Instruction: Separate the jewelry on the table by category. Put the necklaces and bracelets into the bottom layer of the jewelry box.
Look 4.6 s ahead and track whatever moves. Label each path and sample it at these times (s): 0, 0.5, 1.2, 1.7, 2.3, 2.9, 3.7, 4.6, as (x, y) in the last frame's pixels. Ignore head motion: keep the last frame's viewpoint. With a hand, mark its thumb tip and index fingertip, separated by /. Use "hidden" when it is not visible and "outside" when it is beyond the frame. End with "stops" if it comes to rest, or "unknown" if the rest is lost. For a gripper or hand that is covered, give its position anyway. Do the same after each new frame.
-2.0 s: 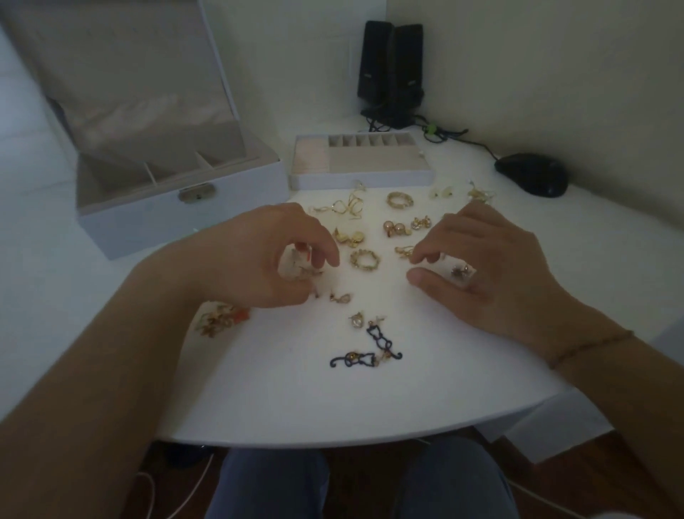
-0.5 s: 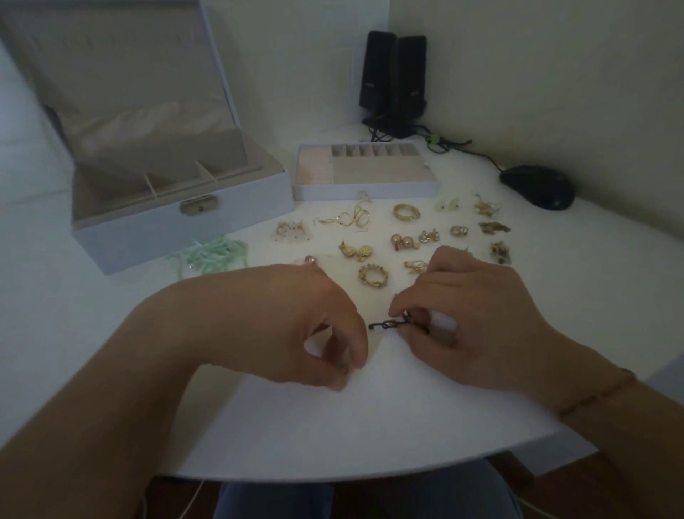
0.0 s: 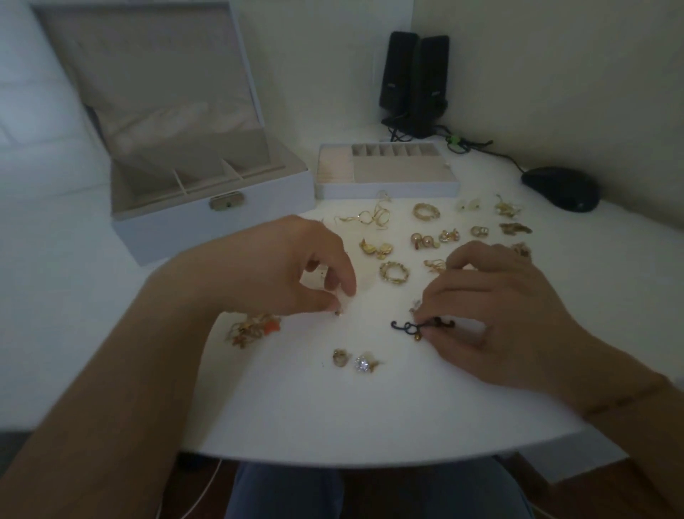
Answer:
mint green necklace: (237, 251) (237, 251) (237, 251) (237, 251) (237, 251) (176, 171) (107, 190) (76, 174)
left hand: (347, 307)/(361, 294) (385, 369)/(391, 340) (388, 334)/(376, 323) (307, 326)/(266, 355) (215, 267)/(211, 267) (80, 207)/(102, 185) (99, 210)/(105, 170) (147, 203)/(150, 210)
right hand: (425, 325)/(419, 319) (423, 340)/(418, 331) (495, 232)/(493, 250) (600, 211)/(578, 213) (245, 265)/(213, 232) (186, 176)/(170, 171) (143, 178)/(123, 172) (196, 107)/(194, 120)

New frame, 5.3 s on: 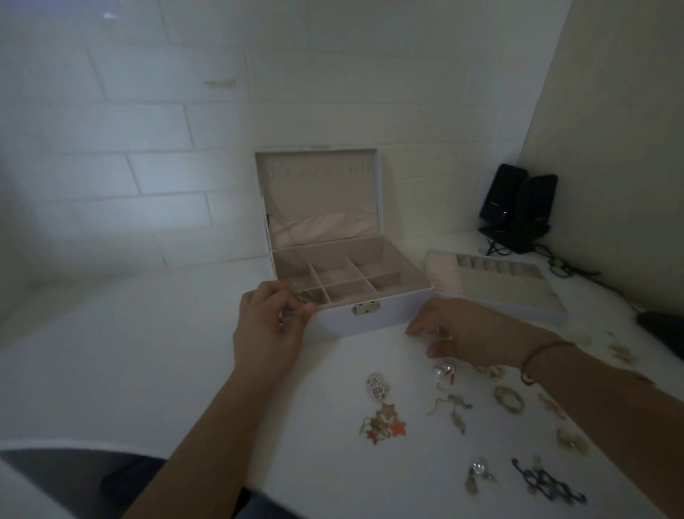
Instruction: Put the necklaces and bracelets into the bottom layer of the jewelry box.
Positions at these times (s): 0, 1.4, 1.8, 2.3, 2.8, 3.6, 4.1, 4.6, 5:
thin gold looped jewelry: (478, 333) (478, 333) (465, 329) (407, 264) (395, 282) (385, 290) stops
left hand: (308, 306)/(298, 318) (322, 315)/(313, 305) (323, 315)/(315, 305) (323, 315)/(314, 307) (321, 316)/(318, 300) (382, 334)/(382, 322) (466, 359)/(467, 339) (463, 366)/(456, 350) (451, 360)/(450, 346)
right hand: (424, 351)/(406, 332) (473, 328)/(454, 308) (460, 333)/(456, 320) (393, 269)/(388, 260) (392, 279)/(394, 284) (587, 276)/(573, 264) (625, 344)/(613, 333) (615, 352)/(608, 347) (627, 335)/(619, 330)

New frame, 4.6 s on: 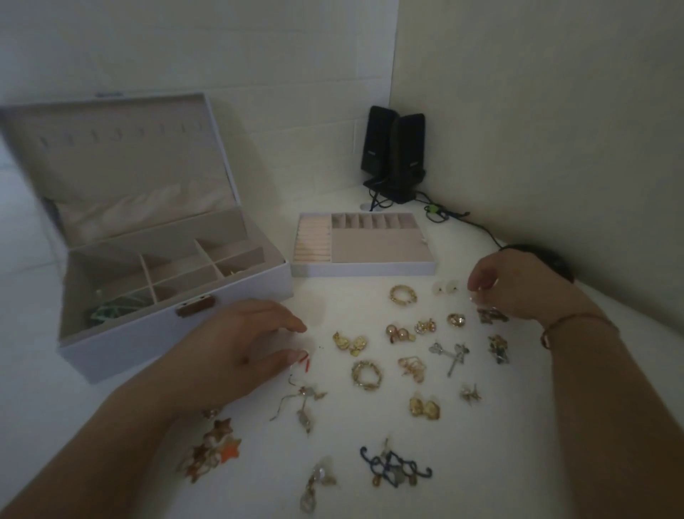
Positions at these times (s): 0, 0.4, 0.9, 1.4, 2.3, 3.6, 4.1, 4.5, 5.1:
gold and pearl jewelry: (478, 295) (486, 288) (367, 226) (217, 237) (221, 256) stops
left hand: (303, 355)/(308, 331) (290, 350)/(301, 328) (214, 283)/(216, 282) (205, 283)/(203, 290) (279, 340)/(287, 332) (274, 298)/(295, 280) (253, 286)/(271, 295) (230, 271)/(230, 309) (212, 264)/(213, 300)
right hand: (477, 293)/(471, 290) (487, 273)/(477, 271) (375, 212)/(367, 204) (223, 223)/(209, 227) (358, 273)/(343, 280) (451, 273)/(430, 277) (355, 338)/(328, 317) (248, 423)/(244, 402) (205, 467)/(204, 441)

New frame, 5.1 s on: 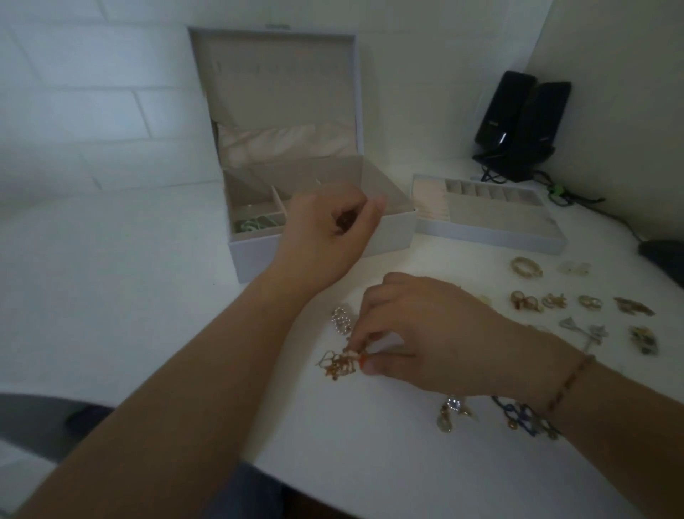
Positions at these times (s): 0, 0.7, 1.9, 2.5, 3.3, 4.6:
orange star jewelry: (341, 364) (343, 364) (358, 198) stops
left hand: (373, 190)/(359, 228) (377, 195)/(357, 232) (344, 192)/(330, 219) (347, 191)/(334, 217) (348, 190)/(340, 214) (484, 268)/(468, 257)
right hand: (351, 368)/(346, 348) (351, 370)/(347, 354) (364, 162)/(355, 164) (369, 178)/(360, 182) (423, 328)/(405, 295) (584, 257)/(581, 248)

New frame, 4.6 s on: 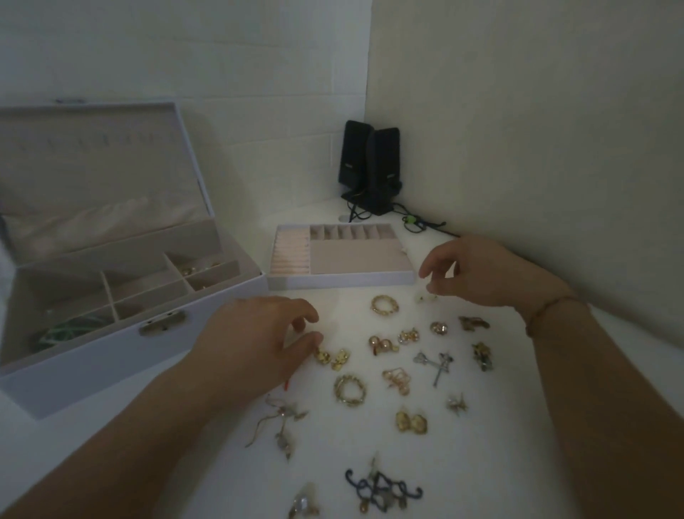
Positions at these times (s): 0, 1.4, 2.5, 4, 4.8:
textured gold hoops: (385, 305) (358, 302) hidden (131, 286) (131, 286)
twisted gold hoops: (349, 391) (349, 391) hidden (336, 386) (310, 403)
left hand: (329, 325)/(322, 311) (187, 311)/(179, 323) outside (217, 313)/(226, 318) (206, 324)/(216, 320)
right hand: (426, 286)/(421, 279) (364, 320)/(366, 320) (132, 258)/(137, 259) (317, 392)/(330, 365) (287, 384)/(298, 374)

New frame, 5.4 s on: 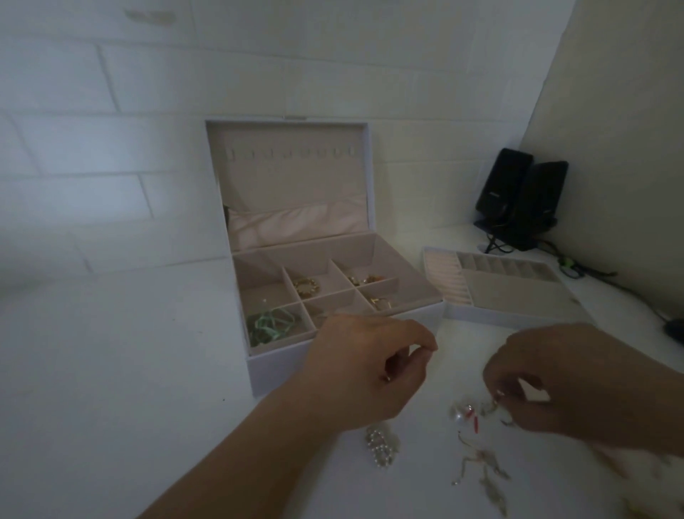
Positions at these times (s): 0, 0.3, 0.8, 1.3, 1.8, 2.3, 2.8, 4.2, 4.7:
twisted gold hoops: (499, 409) (359, 271) (324, 279) (333, 289) (333, 289) (333, 289) (333, 289) hidden hidden
yellow gold earrings: (516, 406) (516, 406) (516, 406) (516, 406) (516, 406) (516, 406) (518, 402) (491, 396) (491, 396)
left hand: (422, 345)/(431, 345) (408, 356)/(414, 355) (410, 356)/(416, 356) (406, 358)/(414, 359) (419, 353)/(426, 352) (516, 393)/(525, 364) (544, 417)/(550, 407) unknown
right hand: (486, 399)/(510, 408) (363, 270)/(366, 270) (325, 270)/(323, 272) (333, 266)/(316, 271) (522, 326)/(487, 336) (591, 375)/(575, 385) (586, 336)/(576, 344) (621, 327)/(617, 329) (610, 332)/(603, 331)

